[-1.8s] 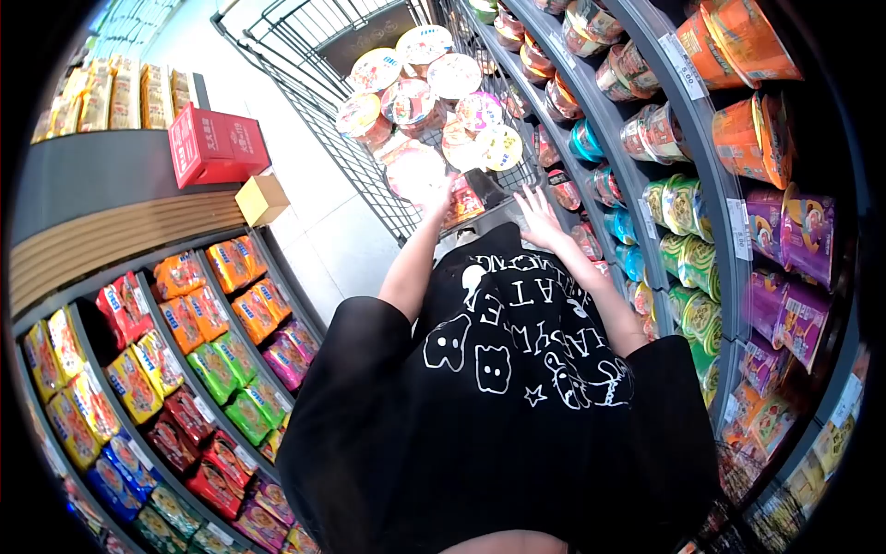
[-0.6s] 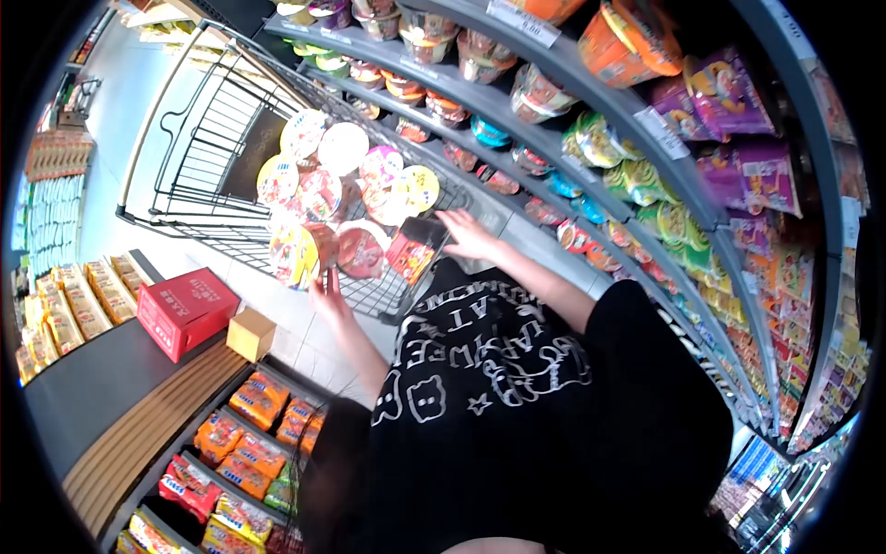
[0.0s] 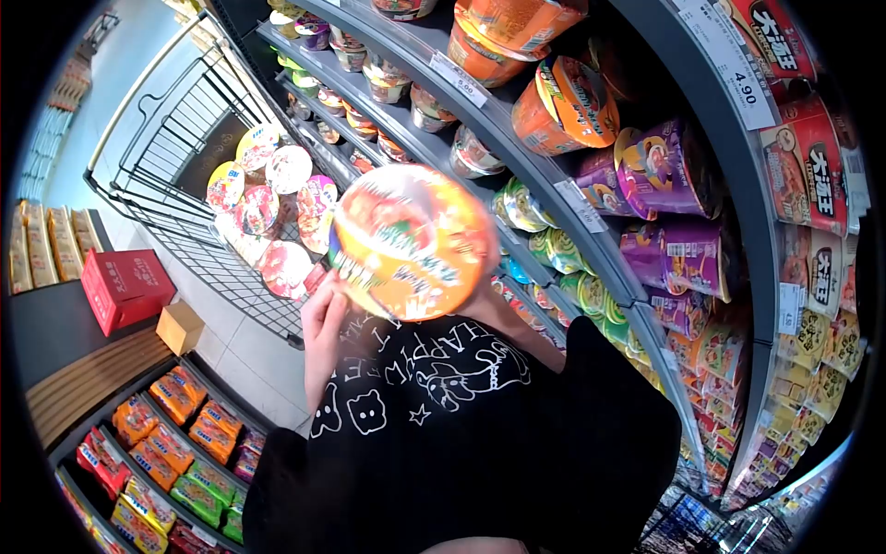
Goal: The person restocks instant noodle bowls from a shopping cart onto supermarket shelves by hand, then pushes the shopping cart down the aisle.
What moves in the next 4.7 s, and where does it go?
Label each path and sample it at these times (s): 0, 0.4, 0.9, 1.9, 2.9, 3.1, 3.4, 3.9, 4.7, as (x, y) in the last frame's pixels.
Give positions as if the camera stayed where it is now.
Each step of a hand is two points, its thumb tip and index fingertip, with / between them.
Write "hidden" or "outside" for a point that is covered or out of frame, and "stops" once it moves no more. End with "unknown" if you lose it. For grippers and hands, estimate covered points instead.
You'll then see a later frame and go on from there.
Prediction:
orange noodle bowl: (413, 242) (614, 103) (598, 89) stops
red noodle bowl: (257, 209) (257, 209) (257, 209) (253, 209) (221, 199) (222, 185) (221, 147) outside outside
left hand: (340, 295)/(352, 309) (336, 270)/(354, 272) (260, 314)/(271, 308) (262, 214)/(268, 225) (222, 226)/(231, 230) (219, 213)/(229, 218) (215, 188)/(217, 204) (201, 191)/(211, 190) (240, 185)/(240, 190)
right hand: (405, 278)/(460, 215) (567, 129)/(672, 141) (567, 92)/(662, 117) (362, 226)/(359, 219) (319, 211)/(322, 189) (268, 196)/(262, 141) (239, 170)/(230, 98) outside (310, 45)/(337, 0)

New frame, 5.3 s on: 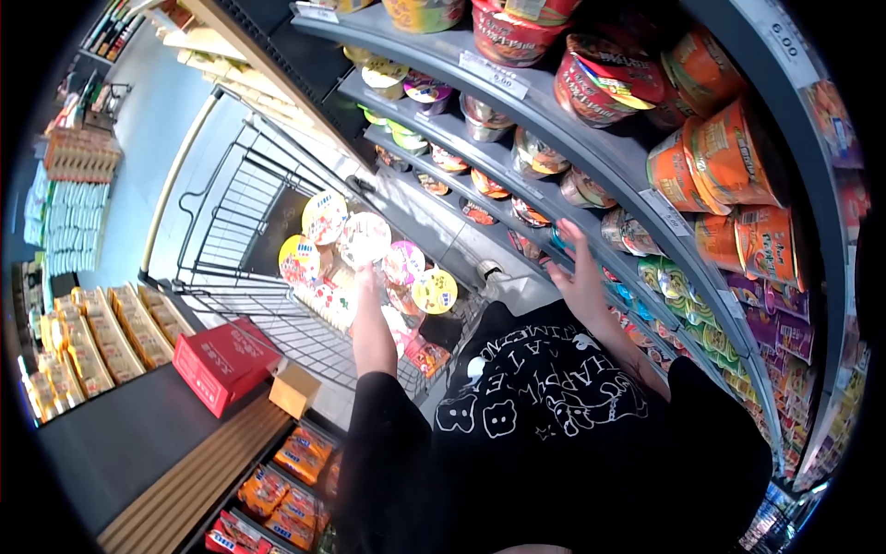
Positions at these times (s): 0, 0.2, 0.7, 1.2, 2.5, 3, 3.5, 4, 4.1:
red noodle bowl: (537, 8) (537, 8) (537, 8) (537, 8) (537, 8) outside outside stops
red noodle bowl: (364, 241) (360, 246) (332, 321) (512, 293) (638, 54) (649, 53) stops
left hand: (369, 258)/(372, 262) (358, 265)/(357, 264) (338, 351)/(342, 347) (430, 350)/(437, 355) (484, 248)/(476, 227) (537, 25)/outside (488, 7)/(488, 10) (472, 9)/(471, 2) (473, 9)/(467, 1)
right hand: (554, 263)/(568, 222) (538, 267)/(552, 223) (501, 289)/(502, 235) (529, 305)/(514, 237) (585, 92)/(699, 101) (583, 147)/(631, 108) outside outside outside

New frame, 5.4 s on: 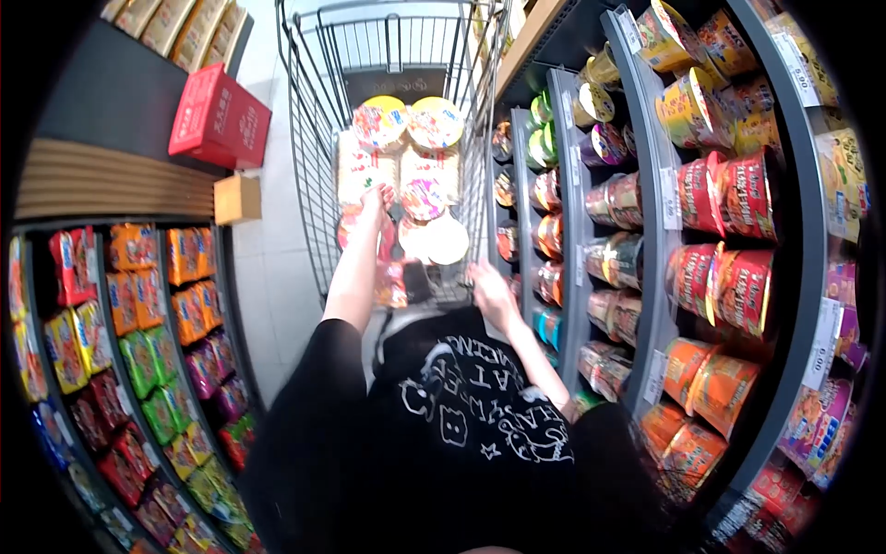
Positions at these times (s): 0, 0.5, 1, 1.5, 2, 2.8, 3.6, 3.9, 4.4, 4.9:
wire shopping cart: (397, 145) (391, 125) (393, 111) (392, 133) stops
yellow BIG noodle bowl: (381, 120) (383, 121) (368, 152) (402, 252) (640, 16) (698, 15) (690, 15) stops
left hand: (381, 182)/(385, 181) (381, 132)/(383, 135) (360, 180)/(360, 173) (369, 280)/(369, 286) (347, 273)/(358, 274) (353, 275)/(361, 268) (393, 287)/(392, 281) (404, 316)/(403, 311) (401, 300)/(401, 297) (396, 314)/(396, 311)
right hand: (480, 290)/(472, 273) (462, 293)/(461, 275) (445, 270)/(450, 252) (434, 268)/(442, 229) (687, 50)/(663, 37) (737, 21)/(728, 27) (434, 142)/(427, 146) (444, 133)/(439, 141) (433, 128)/(435, 131) (430, 125)/(437, 124)

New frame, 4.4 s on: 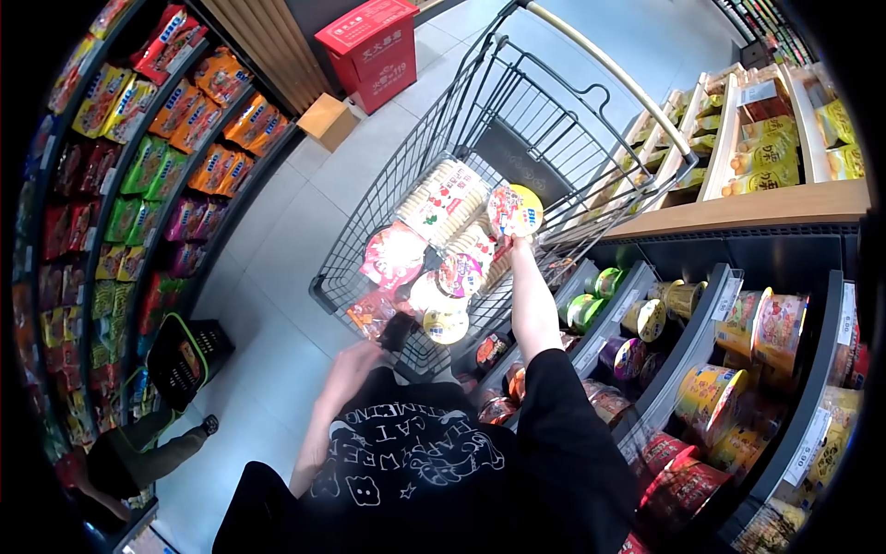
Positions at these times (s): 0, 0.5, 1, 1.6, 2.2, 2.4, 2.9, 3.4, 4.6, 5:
yellow BIG noodle bowl: (515, 213) (512, 212) (473, 276) (443, 367) (746, 416) (747, 438) (742, 427) (744, 420) (743, 411) (743, 411)
left hand: (374, 354)/(377, 350) (361, 358)/(364, 354) (380, 305)/(392, 286) (420, 305)/(443, 300) (370, 299)/(415, 293) (356, 297)/(397, 288) (372, 306)/(404, 298) unknown
right hand: (518, 227)/(517, 230) (518, 223)/(523, 227) (502, 320)/(498, 313) (412, 435)/(525, 386) (737, 421)/(737, 463) (710, 424)/(731, 491) (747, 423)/(736, 482) (743, 405)/(727, 469) (465, 320)/(510, 304) (431, 330)/(463, 302)

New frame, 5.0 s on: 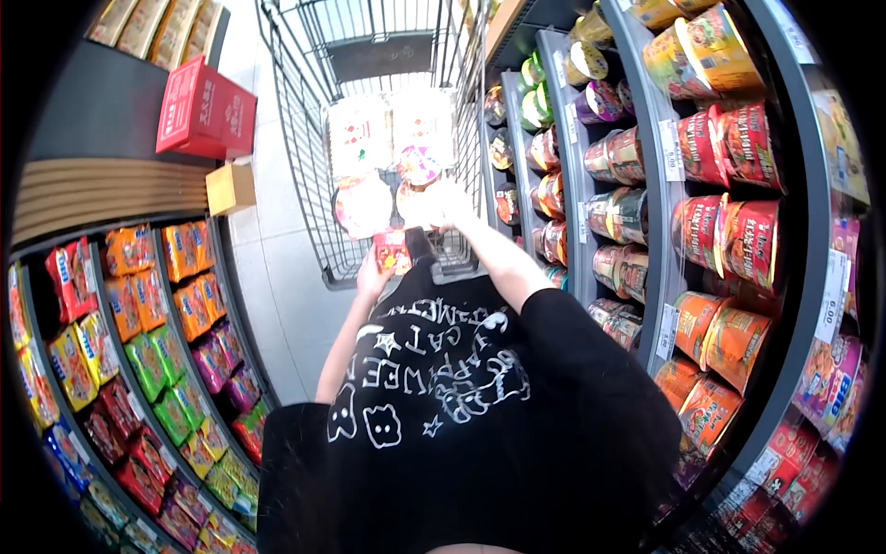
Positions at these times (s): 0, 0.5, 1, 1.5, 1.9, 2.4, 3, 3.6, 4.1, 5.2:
wire shopping cart: (388, 125) (388, 125) (388, 125) (388, 125) (388, 125) (388, 125) (388, 125) (388, 125) (388, 125) (380, 92)
small yellow noodle cup: (443, 204) (429, 225) (464, 199) (595, 57) stops
small purple noodle cup: (419, 165) (419, 165) (419, 165) (419, 165) (419, 165) (413, 153) (417, 148) (449, 114) (609, 91) (615, 104)
left hand: (394, 269)/(373, 242) (403, 240)/(391, 220) (429, 210)/(433, 204) (417, 206)/(414, 195) (424, 217)/(412, 204) (425, 229)/(407, 215) (422, 270)/(408, 253) (419, 268)/(413, 254) (390, 251)/(392, 247) (383, 244)/(381, 247)
right hand: (440, 223)/(440, 179) (437, 258)/(443, 202) (460, 239)/(472, 178) (580, 52)/(612, 49) (583, 44)/(616, 55) (428, 150)/(415, 115) (419, 174)/(404, 140) (445, 129)/(460, 86) (601, 83)/(623, 82) (440, 220)/(435, 196)

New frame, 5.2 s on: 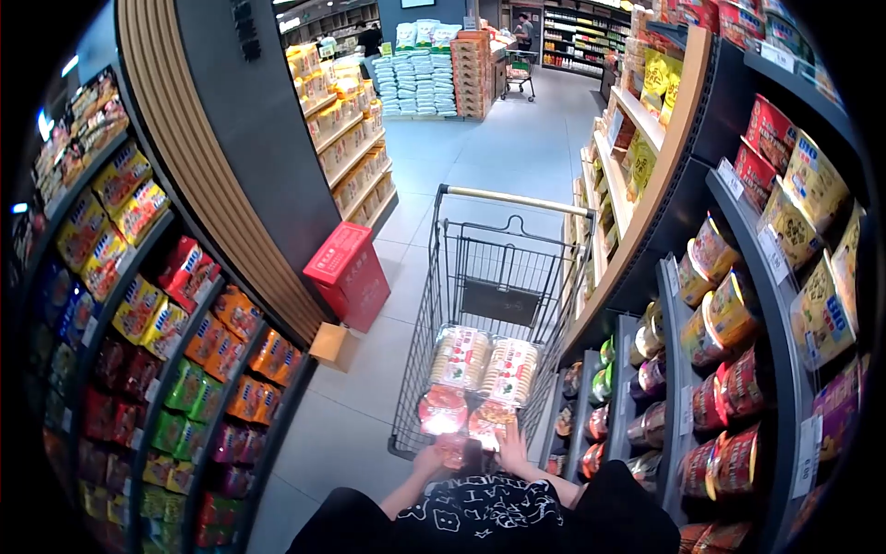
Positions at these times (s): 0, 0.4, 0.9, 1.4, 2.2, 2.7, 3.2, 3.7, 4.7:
wire shopping cart: (487, 339) (491, 337) (484, 342) (485, 372) (458, 469) (443, 531) outside outside outside
left hand: (444, 452)/(441, 453) (433, 460)/(437, 442) (436, 462)/(430, 458) (426, 501)/(422, 483) outside outside outside outside unknown
right hand: (495, 451)/(499, 432) (476, 472)/(483, 475) (469, 479)/(480, 483) (471, 519)/(481, 502) outside outside outside outside unknown

